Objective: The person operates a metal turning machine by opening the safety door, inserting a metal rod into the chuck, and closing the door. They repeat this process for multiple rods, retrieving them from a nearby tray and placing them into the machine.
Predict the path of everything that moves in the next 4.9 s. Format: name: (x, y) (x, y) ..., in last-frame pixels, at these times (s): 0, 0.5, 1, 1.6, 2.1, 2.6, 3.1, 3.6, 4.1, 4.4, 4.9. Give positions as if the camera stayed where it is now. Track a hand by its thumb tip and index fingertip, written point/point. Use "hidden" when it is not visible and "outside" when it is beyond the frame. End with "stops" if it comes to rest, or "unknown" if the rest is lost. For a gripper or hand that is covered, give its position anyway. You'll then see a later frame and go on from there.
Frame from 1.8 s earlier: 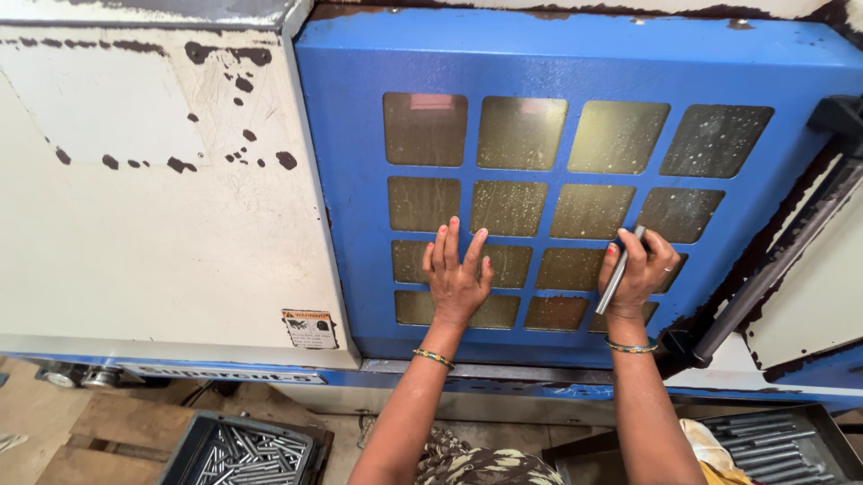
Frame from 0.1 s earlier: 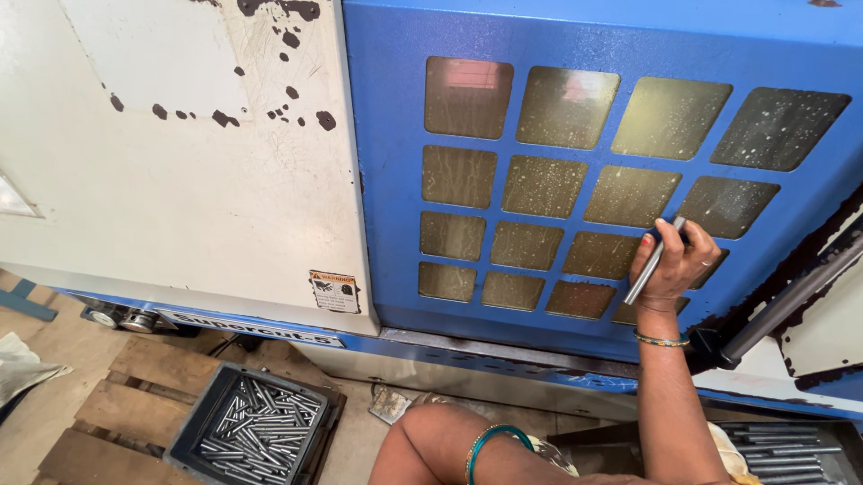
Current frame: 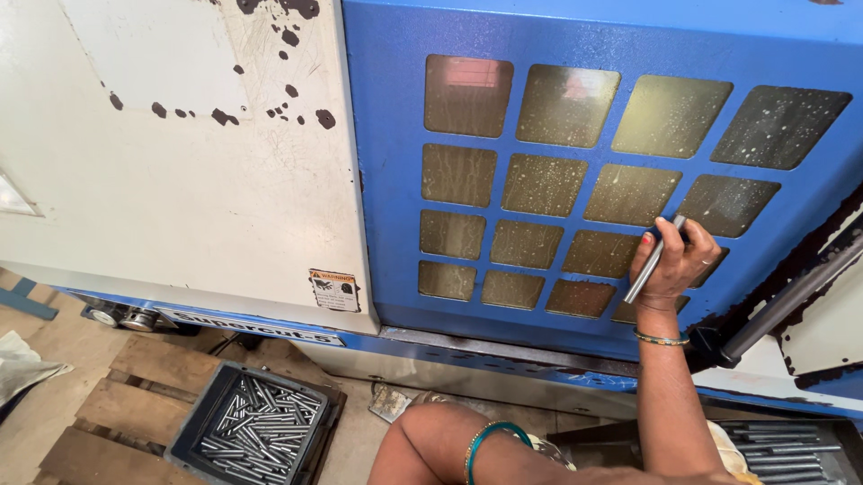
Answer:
dull grey metal rod: (654, 260) (652, 262) (651, 262) (646, 268) (631, 272) (639, 270) (652, 267) (655, 267) (665, 264) (667, 263) (669, 271)
left hand: outside (553, 208)/(528, 164) (521, 226)/(514, 194) (507, 238)/(502, 212) (496, 236)/(489, 211) (507, 234)/(502, 207) (513, 229)/(511, 201) (513, 222)/(509, 193) (509, 218)/(512, 191) stops
right hand: (647, 232)/(660, 219) (645, 232)/(659, 219) (644, 233)/(658, 222) (637, 239)/(652, 226) (624, 245)/(638, 233) (632, 241)/(645, 230) (639, 241)/(653, 226) (639, 241)/(650, 226) (649, 242)/(653, 228) (654, 244)/(649, 225) (659, 254)/(644, 230)

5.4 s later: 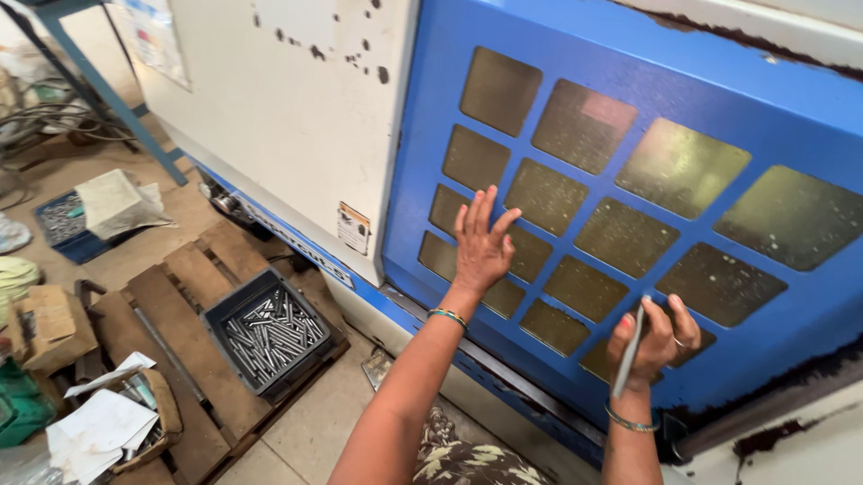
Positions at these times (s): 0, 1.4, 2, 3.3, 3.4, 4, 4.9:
right hand: (627, 315)/(645, 303) (608, 315)/(619, 313) stops

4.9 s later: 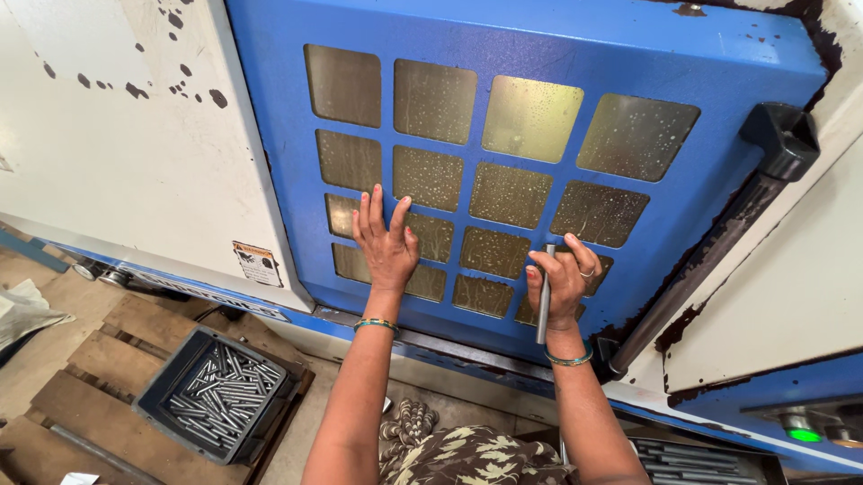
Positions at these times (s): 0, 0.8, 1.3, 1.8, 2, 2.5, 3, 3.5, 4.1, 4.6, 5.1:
blue sliding safety door with windows: (468, 186) (468, 186) (468, 186) (468, 186) (468, 186) (468, 186) (468, 186) (468, 186) (384, 181) (301, 174) (291, 166)
dull grey metal rod: (545, 294) (545, 294) (545, 296) (547, 298) (585, 316) (603, 328) (611, 370) (613, 387) (527, 389) (475, 407) (447, 329)
left hand: (405, 227)/(405, 197) (404, 228)/(404, 198) (404, 228)/(405, 198) (403, 229)/(403, 198) (406, 229)/(402, 198) (574, 251)/(582, 239) (711, 278)/(689, 280) (696, 276)/(675, 280) (516, 226)/(513, 236) (349, 185)/(351, 196) (299, 183)/(280, 188)
right hand: (527, 265)/(532, 254) (526, 265)/(532, 255) (526, 266)/(532, 255) (530, 269)/(532, 257) (571, 280)/(553, 270) (577, 307)/(586, 297) (589, 349)/(595, 334) (591, 371)/(597, 355) (514, 385)/(515, 370) (465, 407)/(464, 385) (440, 336)/(447, 309)

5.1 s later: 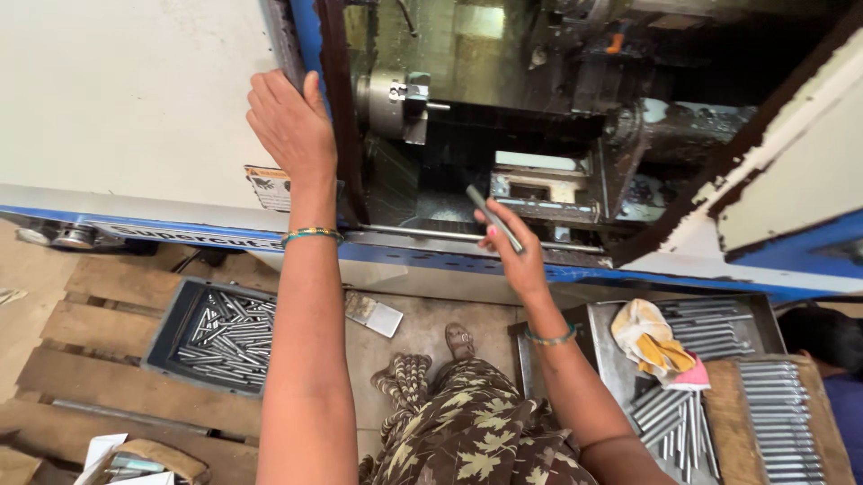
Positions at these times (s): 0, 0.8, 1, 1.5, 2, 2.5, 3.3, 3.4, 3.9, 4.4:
blue sliding safety door with windows: (303, 47) (282, 33) (277, 40) (265, 48) (274, 40) (280, 40) (284, 44) (285, 45) (290, 48) (270, 40)
dull grey metal rod: (495, 220) (449, 116) (456, 119) (454, 108) (448, 118) (424, 114) (439, 111) (440, 112) (440, 110) (432, 109)
shiny machined metal rod: (437, 106) (438, 99) (441, 99) (475, 115) (470, 125) (439, 110) (445, 129) (445, 130) (445, 128) (473, 117)
left hand: (315, 70)/(288, 80) (314, 102)/(291, 118) (311, 106)/(289, 127) (308, 109)/(284, 136) (312, 106)/(288, 136) (318, 104)/(292, 131) (320, 105)/(299, 132) (321, 107)/(301, 134) (323, 104)/(304, 132) (309, 110)/(289, 136)
right hand: (490, 227)/(490, 201) (441, 91)/(436, 88) (448, 93)/(438, 92) (481, 104)/(457, 108) (469, 116)/(449, 121) (435, 90)/(427, 114) (459, 102)/(433, 95) (459, 102)/(433, 97) (460, 101)/(433, 95) (459, 86)/(444, 92)

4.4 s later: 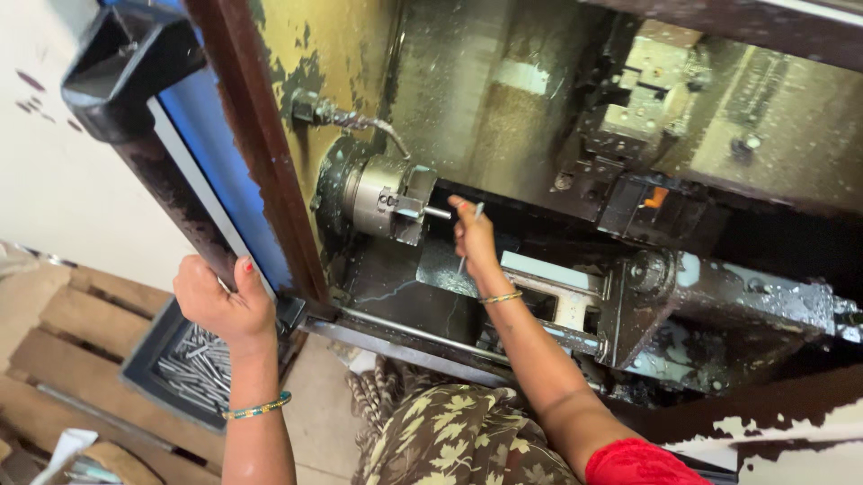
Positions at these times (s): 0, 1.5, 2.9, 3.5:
blue sliding safety door with windows: (216, 168) (223, 145) (214, 149) (262, 190)
shiny machined metal rod: (471, 237) (588, 14) (472, 342) outside
left hand: (249, 255)/(230, 269) (256, 247)/(240, 262) (241, 255)/(249, 256) (337, 290)/(346, 288)
right hand: (465, 191)/(449, 189) outside (454, 331)/(460, 319) outside

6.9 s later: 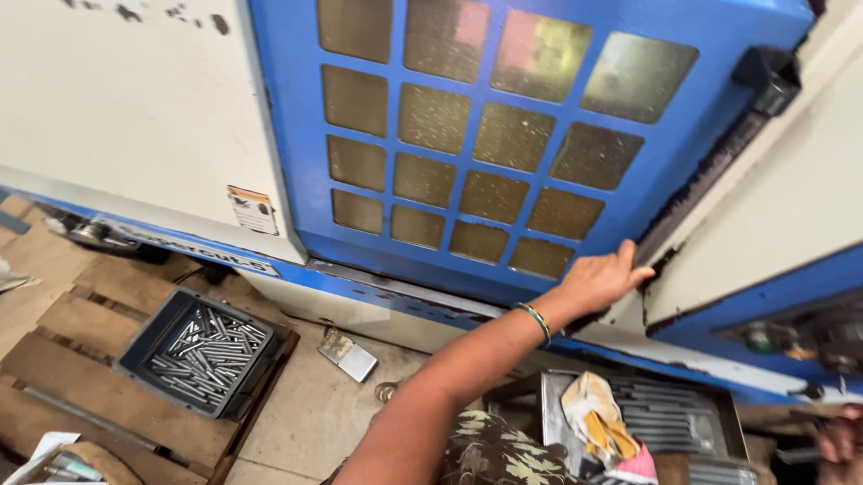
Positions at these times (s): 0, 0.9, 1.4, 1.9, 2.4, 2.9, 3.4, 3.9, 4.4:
blue sliding safety door with windows: (475, 129) (468, 132) (475, 130) (483, 119) (490, 101) (477, 87) (477, 87) hidden hidden
shiny machined metal rod: hidden (747, 391) (735, 381) (676, 383) hidden hidden hidden hidden hidden
left hand: (652, 275)/(623, 255) (650, 275)/(622, 257) (650, 274)/(621, 257) (652, 270)/(621, 255) (648, 267)/(619, 252) (581, 310)/(582, 289) (335, 352)/(341, 340) outside outside
right hand: outside/(857, 418) (774, 364)/(760, 366) (775, 348)/(760, 352) (652, 367)/(657, 373) (593, 368)/(606, 367) (565, 363)/(577, 355) (466, 335)/(480, 317) (230, 345)/(225, 317) outside

